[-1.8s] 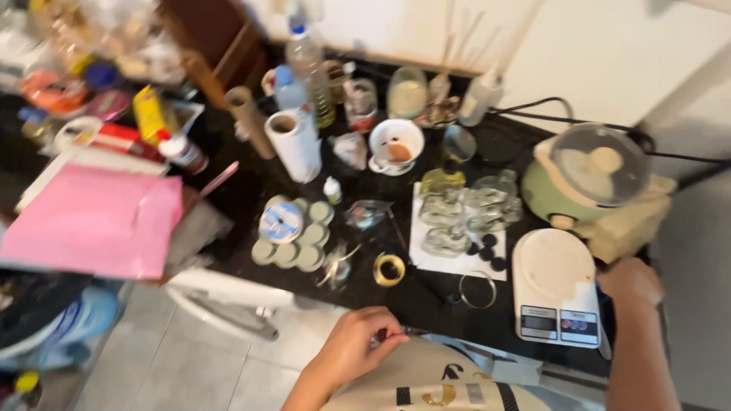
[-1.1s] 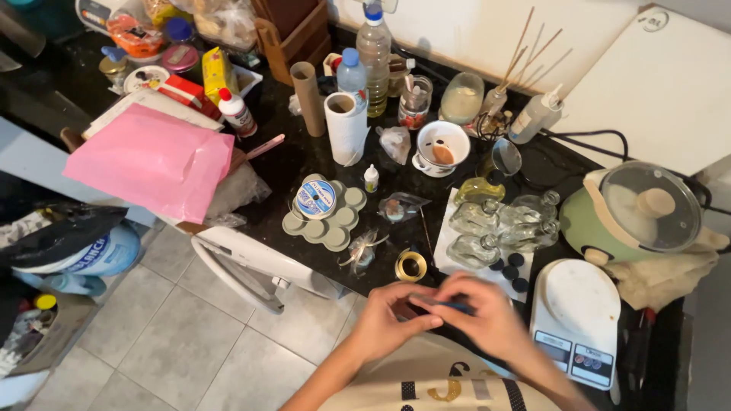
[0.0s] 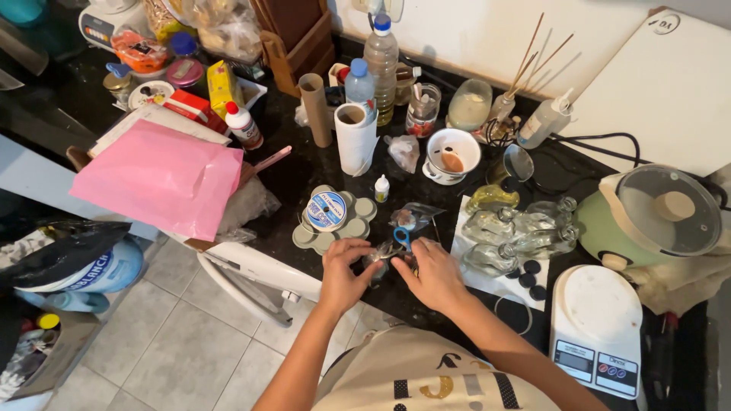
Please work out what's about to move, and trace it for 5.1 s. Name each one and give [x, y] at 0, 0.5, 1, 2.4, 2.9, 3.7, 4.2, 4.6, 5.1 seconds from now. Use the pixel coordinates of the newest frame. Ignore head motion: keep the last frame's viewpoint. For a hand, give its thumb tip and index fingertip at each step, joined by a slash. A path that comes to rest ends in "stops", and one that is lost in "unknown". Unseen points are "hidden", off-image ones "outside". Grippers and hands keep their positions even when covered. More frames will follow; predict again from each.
blue-handled scissors: [405, 247] [391, 250] [390, 245] [422, 222] [441, 233] [441, 237] [443, 226] [441, 248] [451, 223]
cellophane-wrapped candle tied with ribbon: [379, 261] [369, 263] [367, 264] [398, 253] [426, 262] [414, 263] [416, 258] [416, 258] [421, 253]
left hand: [381, 264]/[375, 252] [376, 251]/[378, 257] [381, 261]/[380, 255] [395, 242]/[387, 242] [420, 245]/[414, 243] [407, 241]/[405, 241] [406, 246]/[403, 246] [405, 238]/[405, 240] [413, 245]/[406, 248]
right hand: [392, 262]/[413, 261] [380, 264]/[403, 264] [381, 262]/[405, 271] [400, 231]/[401, 244] [443, 249]/[448, 279] [426, 255]/[435, 275] [407, 255]/[445, 251] [416, 272]/[445, 281] [418, 249]/[449, 251]

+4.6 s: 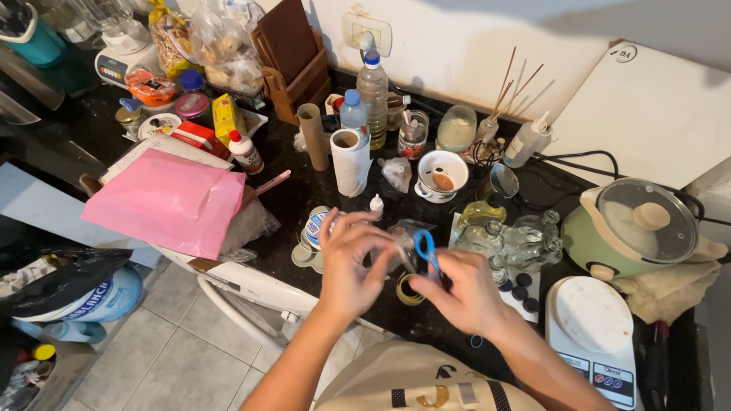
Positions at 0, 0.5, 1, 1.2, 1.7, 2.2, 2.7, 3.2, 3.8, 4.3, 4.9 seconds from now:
blue-handled scissors: [429, 255] [438, 231] [446, 242] [438, 240] [456, 233] [424, 218] [409, 283] [390, 273] [399, 277] [399, 266] [417, 264]
cellophane-wrapped candle tied with ribbon: [400, 251] [403, 251] [404, 253] [405, 252] [396, 251] [400, 244] [369, 279] [373, 278] [376, 275] [382, 276] [387, 270]
left hand: [398, 247]/[397, 249] [404, 253]/[398, 256] [403, 247]/[395, 252] [405, 248]/[398, 255] [395, 241]/[390, 246] [397, 244]/[390, 242] [370, 270]/[363, 268] [370, 276]/[371, 268] [370, 283]/[378, 278] [374, 285]/[385, 276] [383, 274]/[387, 273]
right hand: [408, 278]/[436, 287] [410, 257]/[439, 258] [403, 276]/[432, 255] [410, 260]/[431, 255] [422, 262]/[428, 250] [396, 248]/[401, 239] [410, 303]/[419, 295] [382, 289]/[392, 289] [382, 284]/[385, 285] [381, 283]/[384, 284] [407, 269]/[401, 271]

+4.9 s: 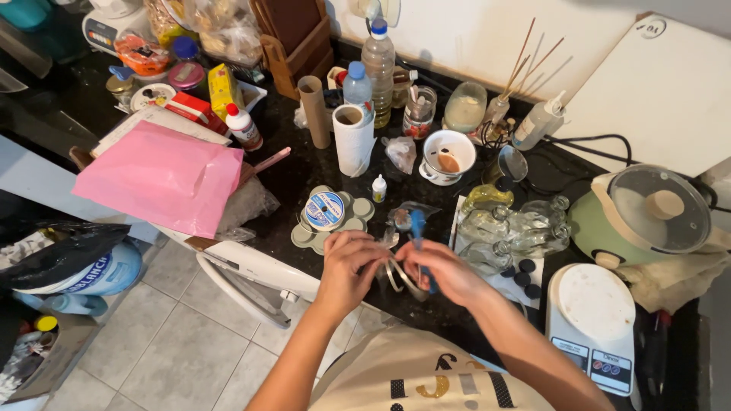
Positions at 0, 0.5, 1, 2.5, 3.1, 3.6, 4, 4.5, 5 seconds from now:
blue-handled scissors: [420, 249] [415, 240] [465, 269] [393, 314] [399, 237] [426, 233] [401, 258] [424, 219] [467, 274]
cellophane-wrapped candle tied with ribbon: [389, 253] [395, 246] [386, 241] [374, 227] [382, 239] [388, 239] [387, 235] [385, 240] [369, 229]
left hand: [385, 258]/[390, 257] [400, 259]/[396, 258] [386, 248]/[386, 245] [370, 232]/[369, 236] [384, 244]/[382, 245] [382, 240]/[380, 242] [385, 239]/[386, 240] [385, 237]/[386, 236] [370, 233]/[367, 226]
right hand: [410, 254]/[403, 255] [397, 263]/[419, 263] [438, 314]/[456, 300] [383, 362]/[422, 339] [386, 258]/[411, 251] [398, 264]/[435, 255] [387, 290]/[416, 290] [397, 244]/[421, 243] [470, 303]/[469, 312]

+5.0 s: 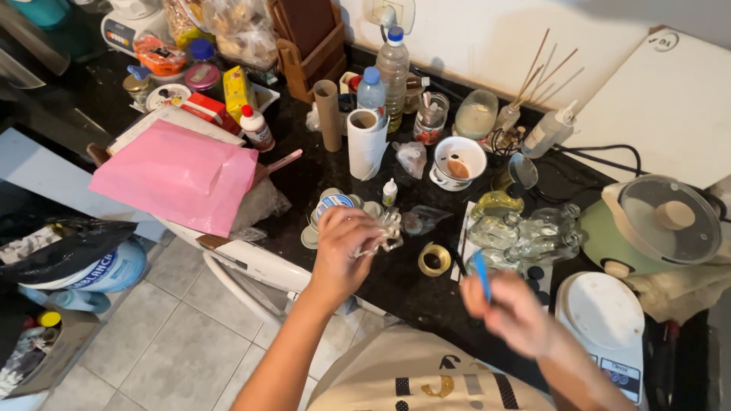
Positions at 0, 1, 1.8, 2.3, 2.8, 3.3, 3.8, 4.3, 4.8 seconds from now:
blue-handled scissors: [483, 281] [446, 262] [424, 261] [452, 306] [459, 313] stops
cellophane-wrapped candle tied with ribbon: [385, 233] [380, 255] stops
small candle in clear cellophane bag: [421, 220] [421, 220] [421, 220] [421, 220] [419, 222] [431, 259] [406, 285] stops
curled strip of sheer ribbon: [519, 323] [519, 323] [519, 323] [519, 323] [519, 323] [519, 323] [519, 323] [522, 326] [459, 327]
left hand: [386, 237]/[384, 230] [371, 265]/[370, 247] [364, 267]/[362, 265] [363, 273]/[363, 270] [354, 291]/[354, 290] [377, 315]/[378, 315] [381, 324]/[386, 325] [423, 312]/[427, 315] [444, 329]/[446, 326]
right hand: [488, 310]/[485, 319] [429, 283]/[434, 277] [416, 285]/[425, 272] [451, 307]/[452, 290] [433, 219]/[439, 218] [444, 254]/[450, 248] [440, 283]/[426, 259] [527, 345]/[530, 347] [479, 328]/[476, 316]

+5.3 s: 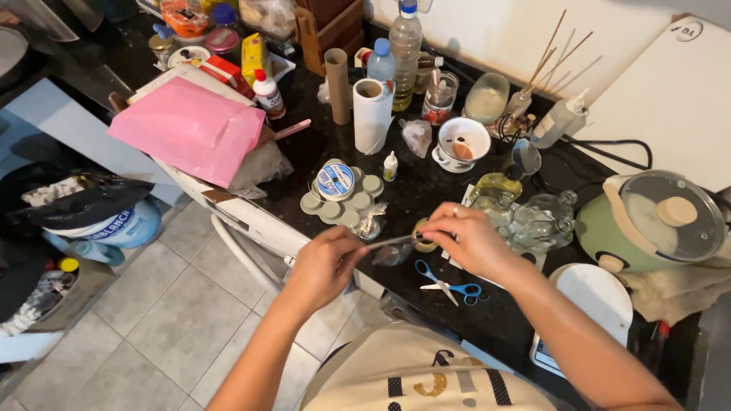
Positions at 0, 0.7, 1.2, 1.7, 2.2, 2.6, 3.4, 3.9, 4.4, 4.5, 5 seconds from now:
curled strip of sheer ribbon: [389, 241] [393, 230] [390, 243] [396, 237] [393, 233] [401, 222] [400, 226] [398, 208] [397, 221] [397, 226] [395, 240]
left hand: [366, 252]/[364, 256] [384, 253]/[374, 255] [375, 245]/[362, 264] [382, 245]/[367, 265] [395, 261]/[369, 235] [396, 249]/[394, 239] [396, 252]/[394, 240] [388, 217]/[389, 215] [367, 226]/[367, 224] [364, 231]/[369, 233] [381, 250]/[366, 256]
right hand: [422, 237]/[422, 235] [415, 247]/[418, 242] [406, 239]/[415, 240] [410, 237]/[418, 244] [407, 255]/[415, 236] [403, 243]/[406, 240] [399, 239]/[409, 237] [400, 196]/[404, 176] [424, 224]/[418, 218] [424, 231]/[425, 228] [421, 246]/[427, 244]

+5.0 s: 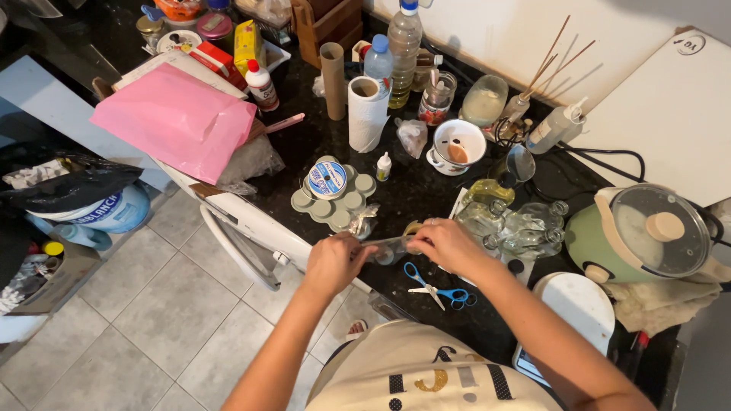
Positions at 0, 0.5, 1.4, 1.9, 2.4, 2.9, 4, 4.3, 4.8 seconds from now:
curled strip of sheer ribbon: [387, 241] [392, 248] [390, 241] [393, 246] [392, 244] [392, 263] [389, 268] stops
left hand: [372, 252]/[357, 256] [390, 255]/[364, 269] [377, 247]/[366, 262] [378, 241]/[375, 255] [378, 246]/[370, 260] [387, 254]/[386, 265] [390, 257]/[388, 264] [388, 255]/[390, 265] [385, 253]/[391, 269]
right hand: [412, 249]/[419, 247] [406, 242]/[414, 247] [404, 246]/[410, 248] [412, 245]/[415, 250] [411, 242]/[412, 252] [394, 258]/[400, 255] [397, 275]/[394, 270] [399, 270]/[394, 266] [397, 268]/[392, 268]

